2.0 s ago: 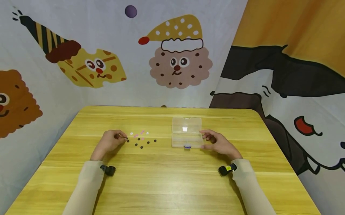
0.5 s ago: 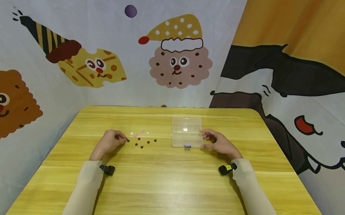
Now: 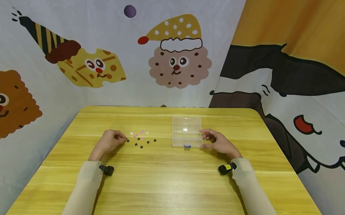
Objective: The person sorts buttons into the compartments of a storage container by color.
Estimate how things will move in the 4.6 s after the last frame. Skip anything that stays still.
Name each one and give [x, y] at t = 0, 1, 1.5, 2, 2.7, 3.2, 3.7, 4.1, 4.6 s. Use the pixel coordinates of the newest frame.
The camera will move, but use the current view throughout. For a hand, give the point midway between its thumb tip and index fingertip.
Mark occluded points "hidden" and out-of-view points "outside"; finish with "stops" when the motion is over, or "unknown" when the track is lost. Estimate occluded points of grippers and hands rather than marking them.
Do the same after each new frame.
small black button: [126, 139] [122, 140] [121, 141] [121, 141] [122, 141] [123, 139] [127, 135] [133, 133] [140, 131]
left hand: [126, 140] [121, 141] [121, 142] [121, 142] [121, 141] [123, 140] [125, 137] [131, 134] [139, 132]

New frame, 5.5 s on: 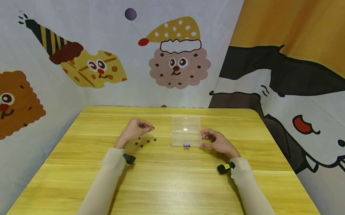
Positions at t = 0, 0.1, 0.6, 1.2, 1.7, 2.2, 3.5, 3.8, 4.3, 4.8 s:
small black button: [154, 128] [155, 128] [162, 128] [171, 131] [175, 132] [175, 136] stops
left hand: [153, 129] [155, 129] [162, 129] [171, 132] [176, 133] [176, 132] [155, 126] [147, 126] [139, 128] [132, 131]

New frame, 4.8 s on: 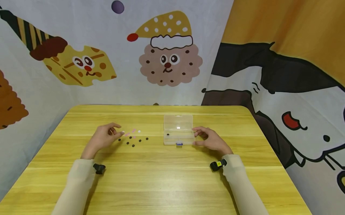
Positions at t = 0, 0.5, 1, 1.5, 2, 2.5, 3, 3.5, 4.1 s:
left hand: [122, 131] [119, 136] [118, 140] stops

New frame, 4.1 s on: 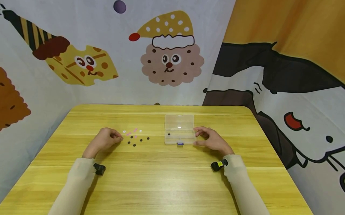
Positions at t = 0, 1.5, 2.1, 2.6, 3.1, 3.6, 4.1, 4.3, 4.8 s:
small black button: [122, 138] [133, 132] [143, 130] [151, 129] [157, 129] [165, 129] [170, 128] [170, 133] [170, 133]
left hand: [122, 139] [132, 133] [143, 131] [151, 130] [157, 130] [166, 130] [170, 130] stops

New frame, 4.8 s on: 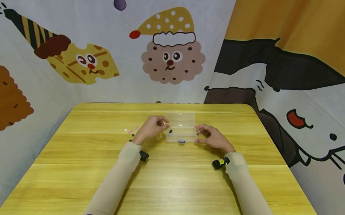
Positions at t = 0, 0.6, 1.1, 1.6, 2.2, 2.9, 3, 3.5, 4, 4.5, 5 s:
left hand: [170, 126] [163, 125] [156, 125] [147, 124] [136, 124] [125, 127] [125, 128] [126, 134] [128, 134] stops

